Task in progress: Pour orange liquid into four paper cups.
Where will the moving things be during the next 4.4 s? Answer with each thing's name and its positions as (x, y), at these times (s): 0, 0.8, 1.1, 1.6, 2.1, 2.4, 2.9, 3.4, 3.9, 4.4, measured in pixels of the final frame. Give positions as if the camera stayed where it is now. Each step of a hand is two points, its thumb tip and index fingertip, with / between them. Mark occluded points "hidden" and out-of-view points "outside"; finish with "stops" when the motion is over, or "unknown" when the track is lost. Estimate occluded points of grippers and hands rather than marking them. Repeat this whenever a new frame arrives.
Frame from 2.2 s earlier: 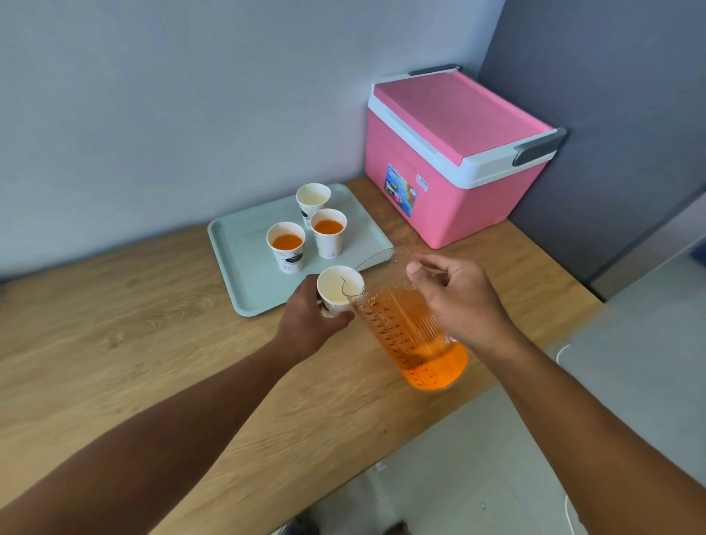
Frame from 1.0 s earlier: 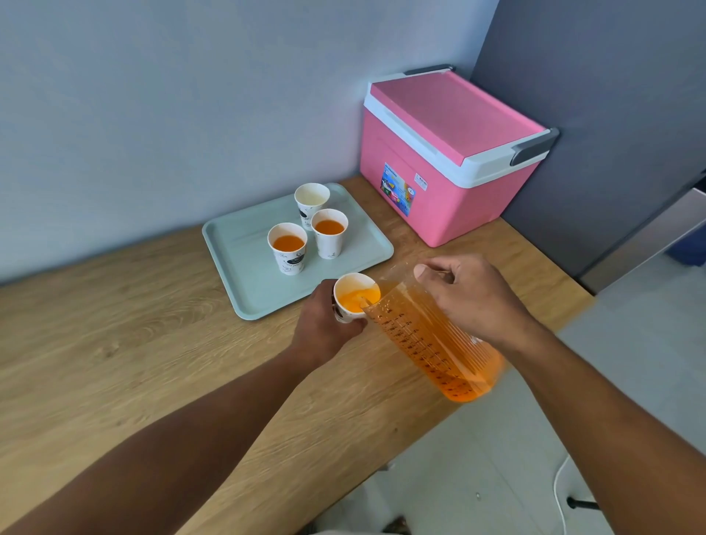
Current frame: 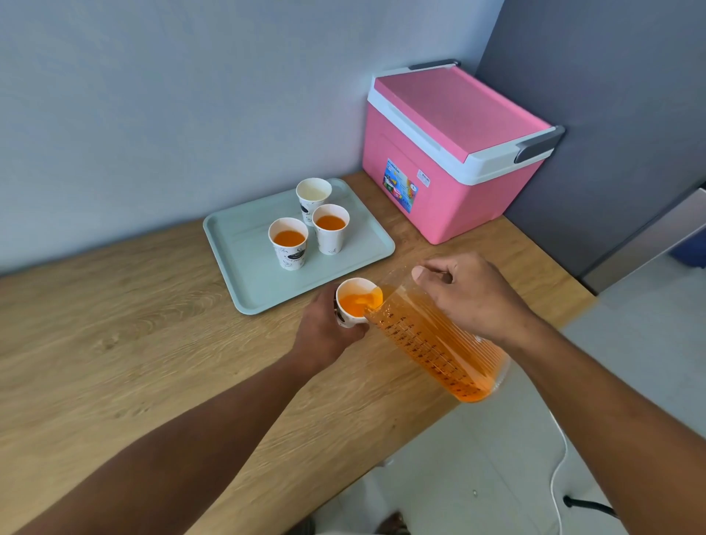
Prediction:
clear measuring pitcher: (439, 339) (448, 334) (437, 332) (411, 312) (401, 305) (404, 307) (400, 298) (405, 296) (400, 297) (401, 301)
white paper cup: (357, 302) (362, 299) (357, 292) (341, 275) (287, 283) (227, 262) (246, 221) (265, 215) stops
left hand: (371, 328)/(349, 285) (375, 323)/(351, 284) (372, 314)/(345, 279) (360, 295)/(331, 262) (306, 305)/(279, 277) (246, 284)/(221, 261) (264, 237)/(241, 220) (280, 232)/(259, 218) (260, 249)/(243, 218) (288, 196)/(277, 159)
right hand: (416, 264)/(416, 256) (426, 261)/(424, 253) (434, 256)/(422, 265) (436, 238)/(424, 261) (423, 235)/(414, 255) (426, 241)/(418, 243) (427, 238)/(425, 236) (431, 238)/(432, 234) (426, 241)/(426, 236) (426, 247)/(429, 241)

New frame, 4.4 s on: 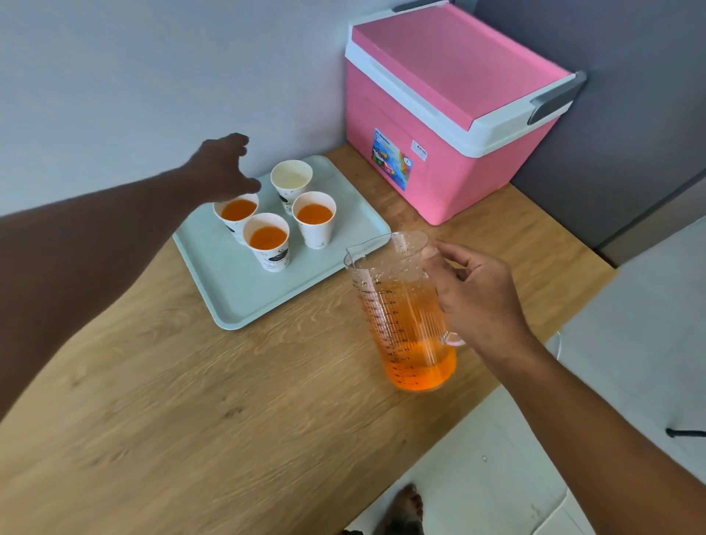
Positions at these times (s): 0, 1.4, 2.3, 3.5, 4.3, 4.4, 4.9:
clear measuring pitcher: (404, 312) (400, 316) (390, 351) (403, 349) (413, 352) (415, 352) (419, 347)
white paper cup: (291, 181) (209, 204) (285, 311) (297, 317) (307, 320) (308, 321) (313, 317)
left hand: (261, 188)/(242, 142) (242, 225)/(192, 171) (318, 324)/(272, 287) (329, 331)/(284, 295) (339, 335)/(294, 297) (340, 335)/(294, 298) (345, 333)/(299, 295)
right hand: (430, 248)/(432, 235) (425, 244)/(421, 228) (371, 267)/(369, 256) (361, 269)/(362, 256) (367, 272)/(365, 261) (368, 273)/(366, 261) (368, 273)/(369, 254)

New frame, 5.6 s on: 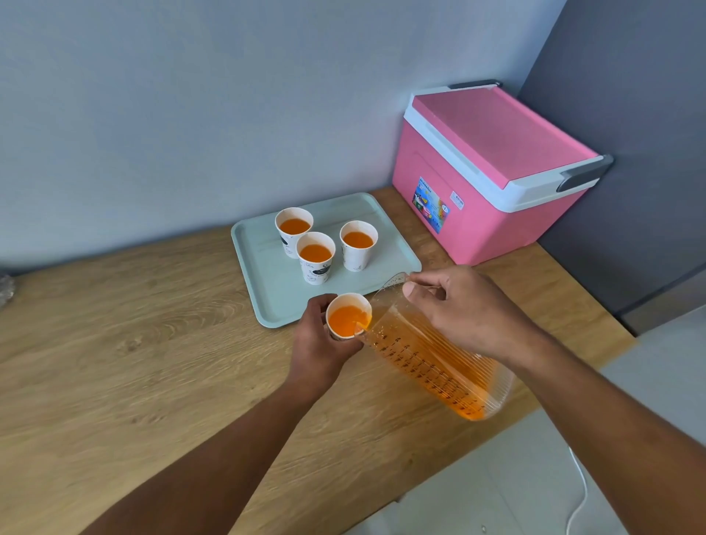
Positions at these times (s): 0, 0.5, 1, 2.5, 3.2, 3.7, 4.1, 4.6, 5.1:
clear measuring pitcher: (437, 352) (428, 353) (422, 336) (426, 309) (429, 310) (440, 315) (483, 334) (549, 342) (559, 289)
white paper cup: (349, 318) (350, 310) (343, 300) (328, 196) (337, 214) stops
left hand: (374, 337)/(339, 298) (376, 327)/(339, 292) (372, 315)/(331, 278) (341, 201)/(328, 175) (350, 231)/(337, 201) (337, 220)/(330, 183) (492, 386)/(462, 313) (580, 398)/(523, 325) (574, 327)/(534, 274)
right hand: (407, 279)/(405, 270) (426, 277)/(416, 279) (453, 266)/(440, 274) (472, 262)/(466, 252) (478, 270)/(474, 256) (501, 285)/(495, 265) (559, 324)/(561, 294) (648, 339)/(638, 302) (643, 273)/(634, 249)

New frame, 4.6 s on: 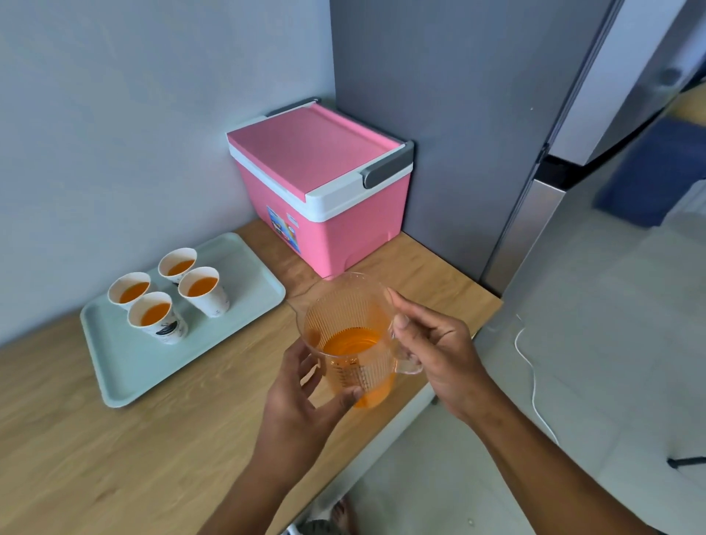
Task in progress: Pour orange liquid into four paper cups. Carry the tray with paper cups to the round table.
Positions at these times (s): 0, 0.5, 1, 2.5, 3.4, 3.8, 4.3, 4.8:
clear measuring pitcher: (353, 342) (380, 284) (393, 258) (398, 242) stops
left hand: (364, 395)/(319, 334) (389, 317)/(350, 274) (410, 278)/(369, 248) (295, 385)/(264, 374) (141, 376)/(101, 341) (140, 358)/(106, 315) (156, 336)/(135, 288) (164, 333)/(141, 286)
right hand: (393, 321)/(386, 286) (416, 251)/(409, 230) (430, 223)/(421, 206) (429, 305)/(431, 282) (251, 305)/(243, 269) (246, 300)/(224, 261) (227, 306)/(193, 255) (217, 308)/(188, 254)

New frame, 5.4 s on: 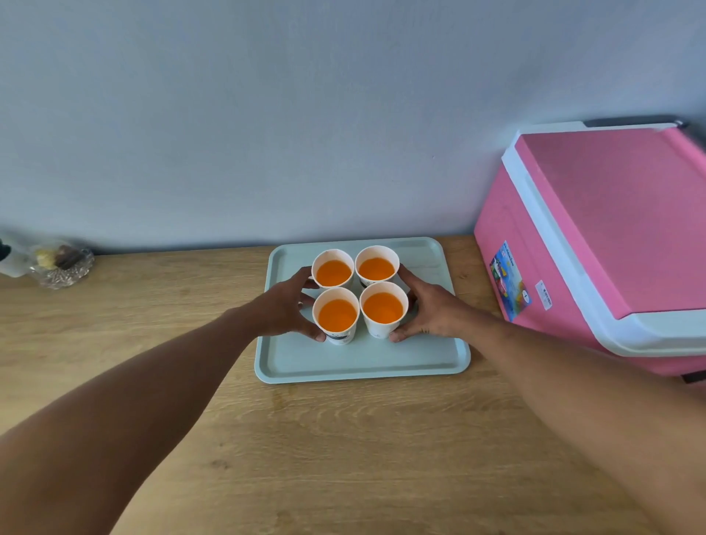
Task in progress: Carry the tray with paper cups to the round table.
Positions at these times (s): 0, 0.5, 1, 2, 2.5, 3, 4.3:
white paper cup: (333, 271) (333, 271) (333, 273) (337, 344) (357, 415) outside hidden
white paper cup: (377, 268) (377, 267) (377, 270) (389, 341) (418, 425) outside hidden
white paper cup: (336, 315) (338, 315) (336, 316) (343, 396) (355, 473) outside hidden
white paper cup: (383, 310) (384, 309) (384, 311) (397, 389) (418, 485) outside hidden
pale green tray: (361, 310) (361, 310) (359, 314) (369, 392) (383, 482) outside hidden
left hand: (329, 338)/(330, 271) (269, 315)/(259, 284) (267, 328)/(267, 308) (262, 415)/(262, 384) (260, 474)/(270, 442) outside/(384, 522) unknown
right hand: (386, 344)/(387, 261) (434, 316)/(439, 283) (447, 337)/(446, 299) (471, 412)/(468, 363) (509, 534)/(520, 467) outside unknown

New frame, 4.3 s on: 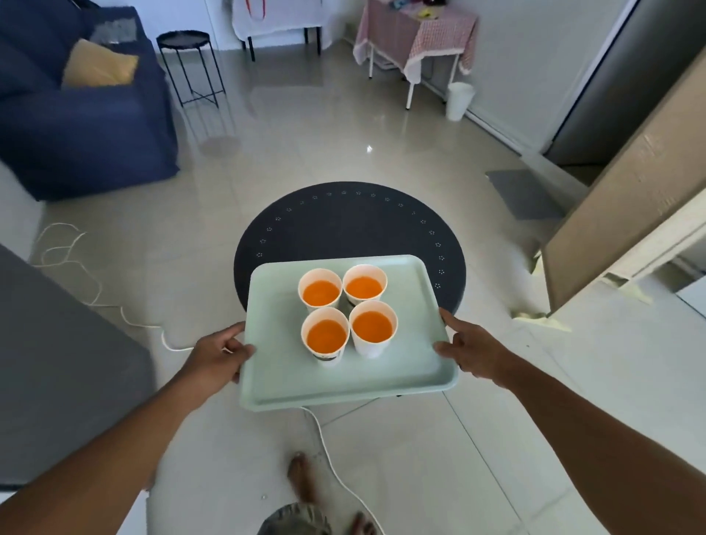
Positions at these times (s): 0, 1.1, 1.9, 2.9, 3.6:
white paper cup: (320, 291) (327, 237) (341, 237) stops
white paper cup: (364, 286) (358, 238) (369, 237) stops
white paper cup: (327, 336) (327, 269) (339, 265) stops
white paper cup: (373, 329) (359, 267) (371, 263) stops
pale green tray: (346, 331) (342, 266) (354, 260) stops
left hand: (252, 347)/(256, 322) (274, 268)/(275, 254) (293, 264)/(291, 253) (297, 270)/(293, 259) (301, 275)/(299, 261)
right hand: (436, 344)/(437, 303) (403, 284)/(410, 262) (411, 276)/(418, 258) (411, 276)/(418, 261) (405, 280)/(411, 271)

